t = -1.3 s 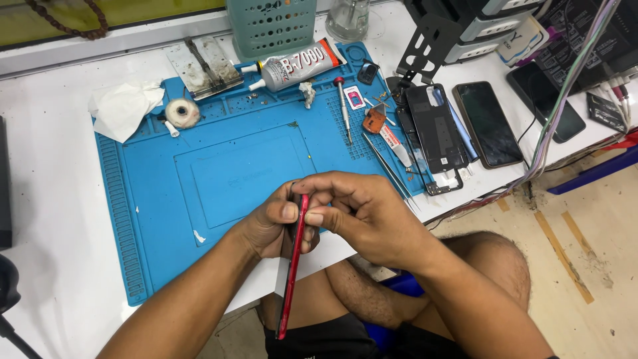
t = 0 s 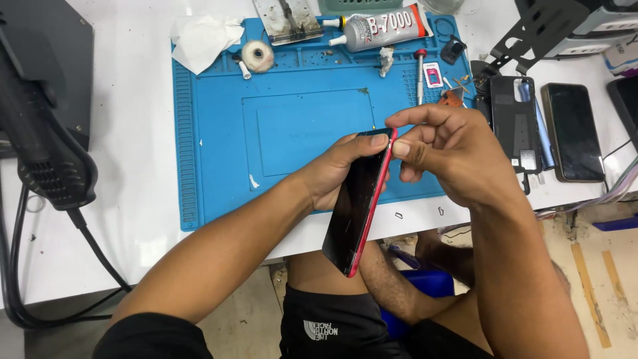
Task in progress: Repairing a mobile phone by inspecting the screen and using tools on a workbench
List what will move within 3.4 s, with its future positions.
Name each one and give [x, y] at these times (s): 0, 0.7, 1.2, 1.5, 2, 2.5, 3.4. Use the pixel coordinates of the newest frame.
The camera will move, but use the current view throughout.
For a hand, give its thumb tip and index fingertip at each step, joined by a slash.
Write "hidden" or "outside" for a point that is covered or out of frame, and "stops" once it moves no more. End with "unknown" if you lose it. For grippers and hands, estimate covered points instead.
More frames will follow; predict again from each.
red phone with black screen: [359, 201] [371, 162] [372, 175] [364, 173] [355, 153] [350, 149] [348, 148]
small crumpled tissue wad: [386, 61] [386, 61] [386, 61] [386, 61] [386, 61] [382, 58] outside
left hand: [386, 136]/[387, 158] [352, 109]/[360, 110] [379, 118]/[378, 119] [348, 95]/[383, 107] [311, 80]/[391, 94] [306, 78]/[385, 89] [305, 79]/[376, 90]
right hand: [394, 147]/[388, 126] [400, 187]/[401, 159] [399, 198]/[404, 175] [392, 190]/[396, 166] [423, 100]/[405, 72] [383, 57]/[384, 51] outside

